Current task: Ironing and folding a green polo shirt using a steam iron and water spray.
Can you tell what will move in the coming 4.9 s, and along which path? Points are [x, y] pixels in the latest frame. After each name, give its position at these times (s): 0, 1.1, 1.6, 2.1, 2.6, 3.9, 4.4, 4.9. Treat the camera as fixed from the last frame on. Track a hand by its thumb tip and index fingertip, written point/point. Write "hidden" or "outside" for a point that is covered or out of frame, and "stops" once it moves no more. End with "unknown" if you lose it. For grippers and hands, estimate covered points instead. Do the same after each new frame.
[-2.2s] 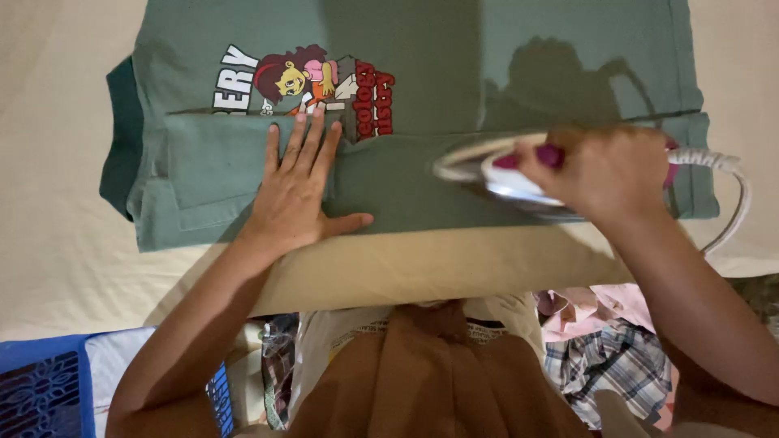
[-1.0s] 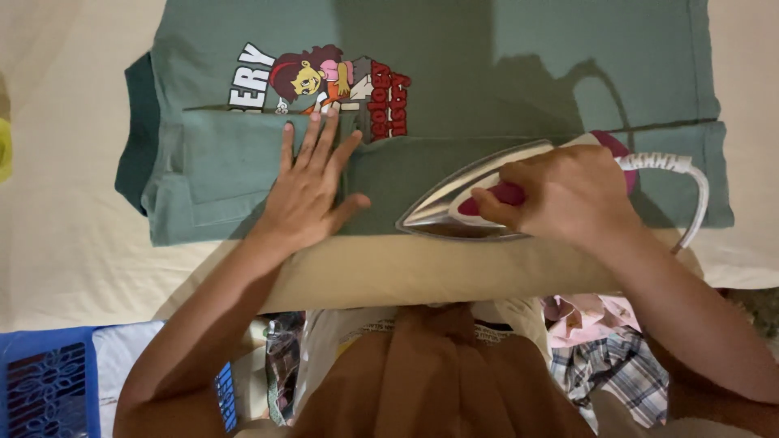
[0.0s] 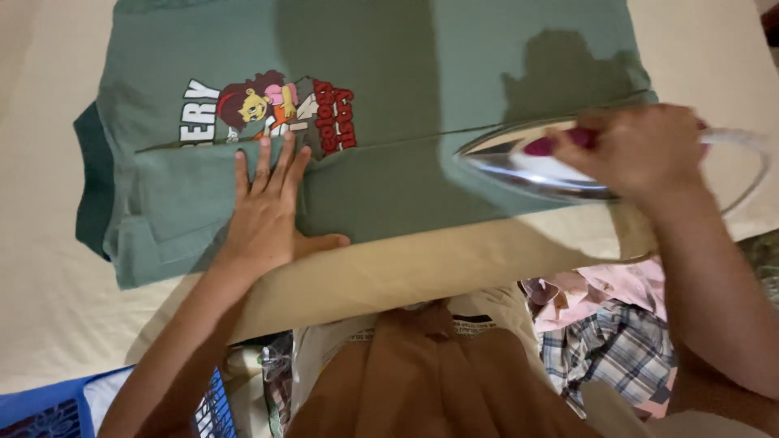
white and magenta steam iron: [578, 156] [643, 158] [683, 141] [728, 96] [535, 165] [431, 159] [434, 165] [453, 161]
left hand: [350, 247]/[303, 145] [432, 221]/[431, 157] [437, 224]/[432, 154] [435, 224]/[428, 150] [440, 229]/[410, 139] [313, 143]/[300, 100] [297, 144]/[289, 97] [311, 155]/[296, 104]
right hand: [548, 143]/[582, 149] [632, 123]/[664, 138] [703, 69]/[723, 128] outside/[756, 49] [512, 143]/[555, 151] [390, 145]/[441, 152] [395, 161]/[443, 168] [414, 151]/[466, 160]

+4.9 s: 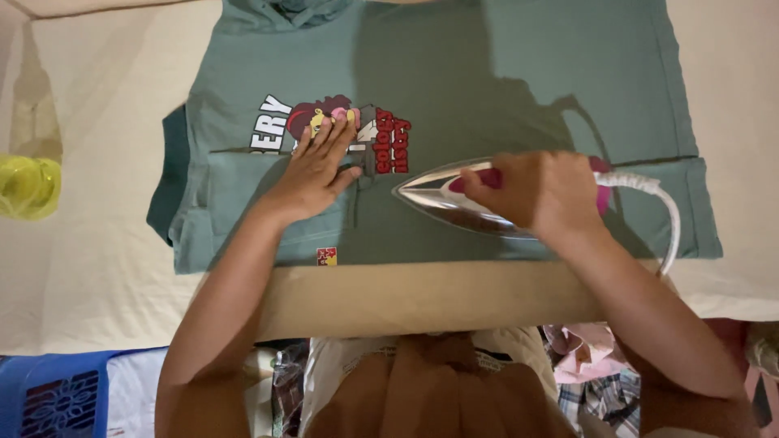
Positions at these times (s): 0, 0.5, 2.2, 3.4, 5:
green polo shirt: [438, 131] [438, 131] [438, 131] [421, 123] [429, 120]
white and magenta steam iron: [499, 195] [500, 234] outside hidden hidden
left hand: [361, 172]/[354, 125] [374, 187]/[361, 129] [402, 243]/[401, 185] [153, 242]/[115, 223] outside
right hand: [463, 181]/[511, 195] [456, 251]/[517, 262] outside unknown

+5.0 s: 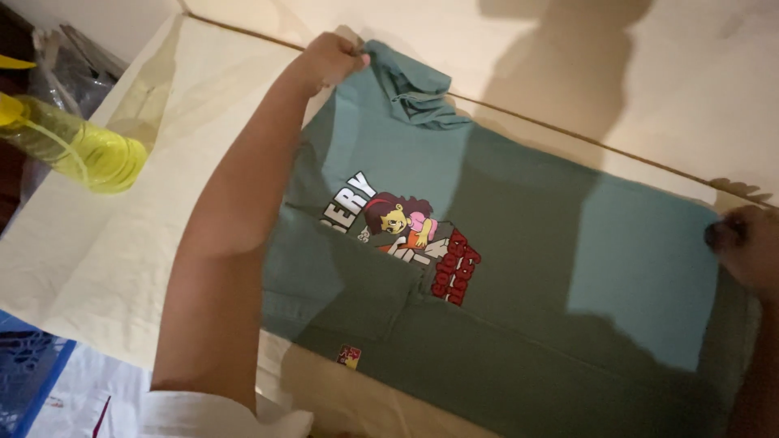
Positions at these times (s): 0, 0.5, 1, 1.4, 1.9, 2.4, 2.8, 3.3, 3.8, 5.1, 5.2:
green polo shirt: [499, 262] [485, 277] [484, 300] [473, 298] [484, 295] [484, 301] [488, 306] [477, 306] [463, 306] [474, 303] [480, 304]
left hand: [367, 58]/[347, 72] [322, 86]/[299, 101] [289, 184]/[291, 186] [281, 216]/[248, 230] [313, 191]/[303, 183] [312, 187]/[313, 188] [299, 188]/[298, 204] [298, 229]/[282, 236] [286, 244]/[276, 244] [311, 218]/[311, 204] [300, 213]/[304, 194]

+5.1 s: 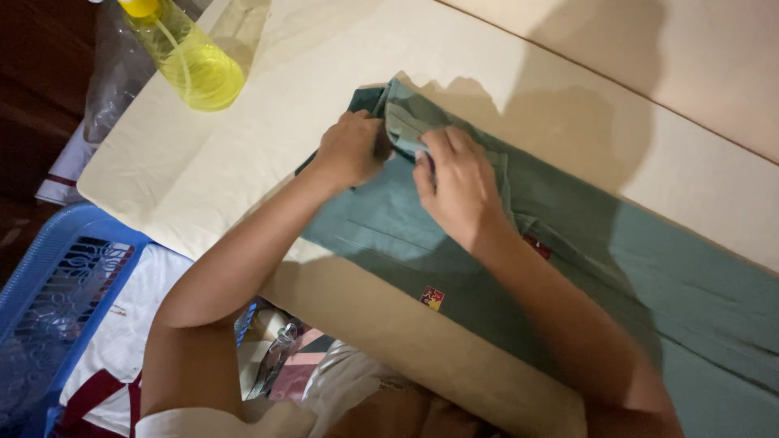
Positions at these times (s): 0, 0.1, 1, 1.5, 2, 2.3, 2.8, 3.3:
green polo shirt: [536, 262] [541, 264] [562, 275] [568, 279] [576, 280] [572, 281] [597, 293] [597, 293]
left hand: [380, 156]/[381, 142] [370, 149]/[375, 132] [519, 238]/[529, 228] [513, 227]/[519, 236] [509, 236]/[515, 236] [511, 235]/[515, 234] [511, 172]/[519, 163] [529, 247]/[529, 180]
right hand: [420, 157]/[422, 146] [417, 169]/[420, 159] [778, 401]/outside outside outside outside outside [772, 300]/outside

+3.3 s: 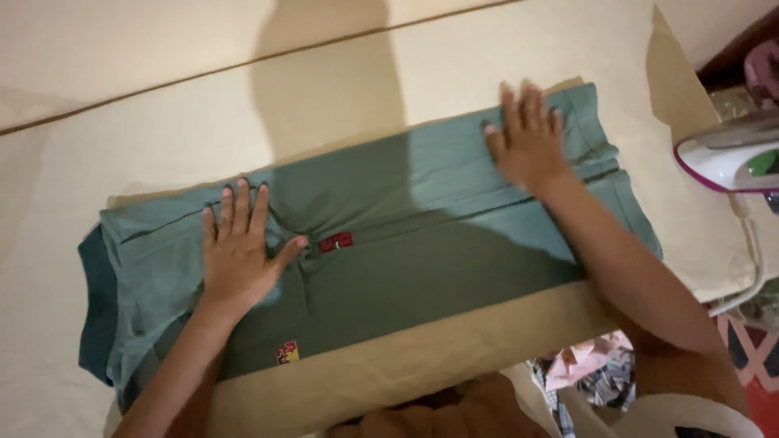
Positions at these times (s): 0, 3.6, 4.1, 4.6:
yellow spray bottle: hidden [24, 330] [301, 178] [384, 164]
left hand: [306, 240]/[265, 190] [219, 220]/[238, 209] [395, 161]/[398, 155] [463, 161]/[461, 156]

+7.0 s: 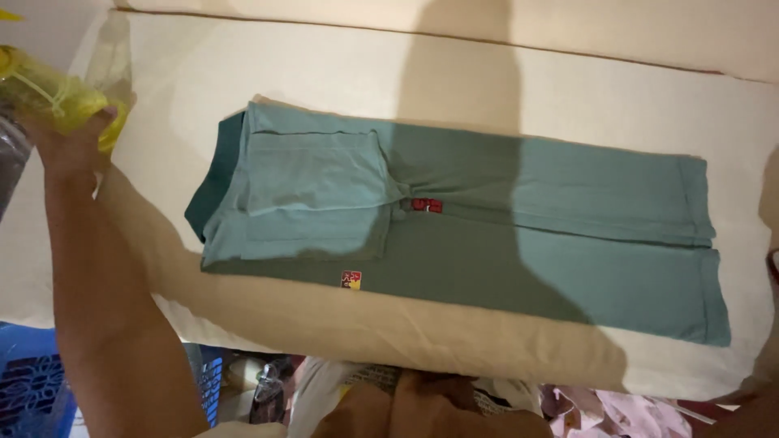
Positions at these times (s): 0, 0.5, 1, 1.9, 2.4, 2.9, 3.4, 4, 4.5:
white and magenta steam iron: hidden hidden [471, 157] [348, 208] [351, 221] [381, 245] [344, 198] [353, 172] [351, 171]
yellow spray bottle: [55, 100] [32, 146] stops
left hand: [110, 108]/[22, 95] [179, 124]/[24, 135] [282, 228]/[245, 151] [276, 207]/[241, 150] [285, 211]/[248, 156] [281, 207]/[243, 156] [258, 197]/[201, 142] [303, 255]/[238, 159] [301, 255]/[235, 160]

